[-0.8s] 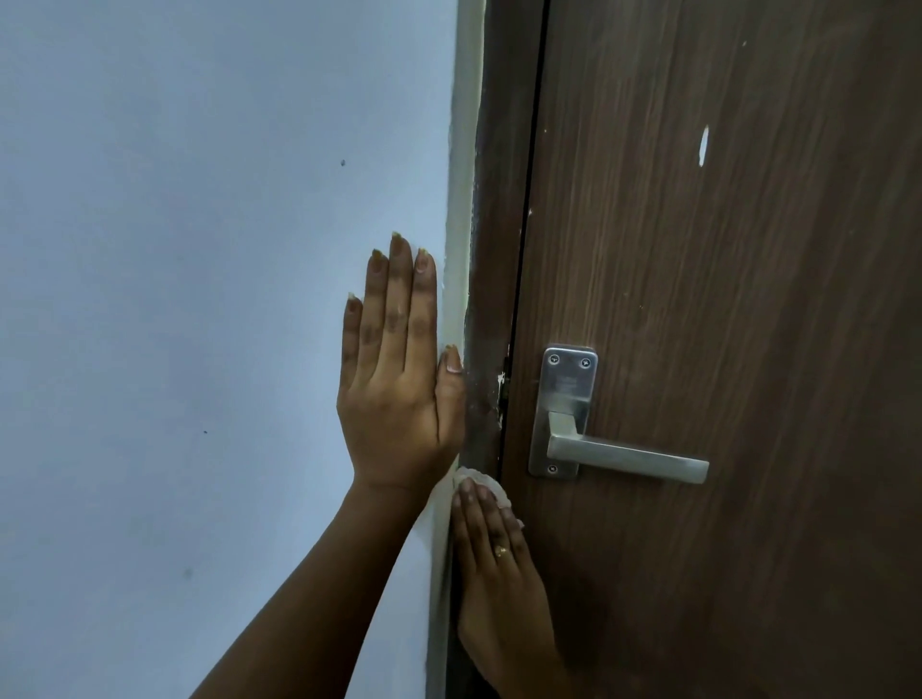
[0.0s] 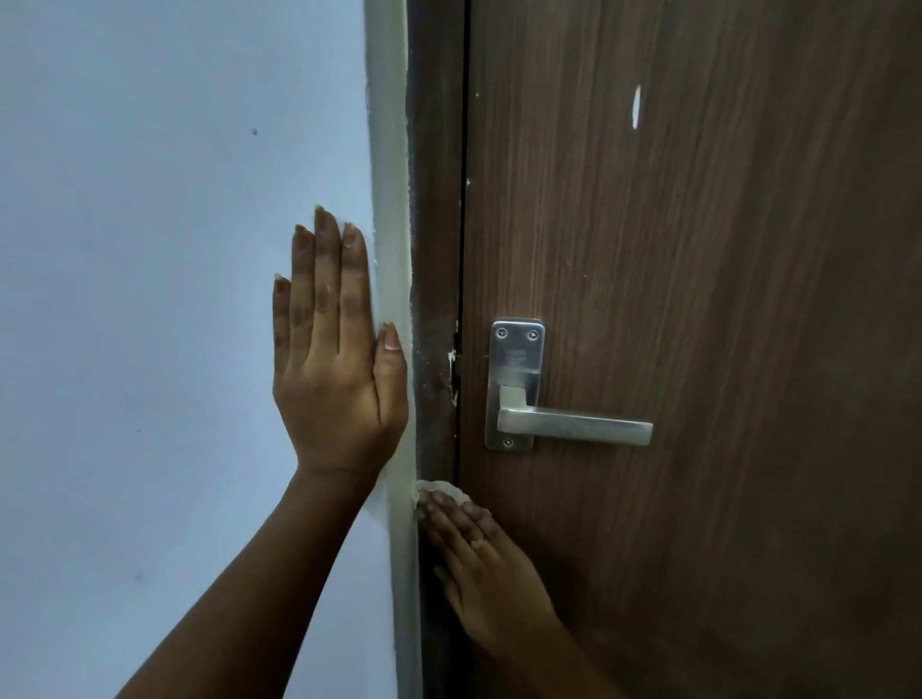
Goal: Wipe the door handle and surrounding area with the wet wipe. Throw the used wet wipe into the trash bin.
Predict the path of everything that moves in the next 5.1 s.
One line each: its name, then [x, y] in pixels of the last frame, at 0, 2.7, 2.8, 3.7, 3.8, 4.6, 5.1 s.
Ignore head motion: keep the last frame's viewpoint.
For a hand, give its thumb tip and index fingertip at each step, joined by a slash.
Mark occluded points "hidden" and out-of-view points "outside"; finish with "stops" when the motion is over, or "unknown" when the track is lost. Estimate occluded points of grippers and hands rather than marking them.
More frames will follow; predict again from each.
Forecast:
white wet wipe: [441, 496] [830, 238] [840, 244] outside outside outside outside
left hand: [374, 315]/[335, 230] [379, 318]/[331, 239] [388, 313]/[330, 235] [457, 638]/[461, 596] [356, 690]/[364, 668] outside outside
right hand: [435, 561]/[429, 504] [771, 291]/[789, 244] [794, 294]/[790, 264] [502, 644]/[467, 611] outside/[368, 688] outside outside

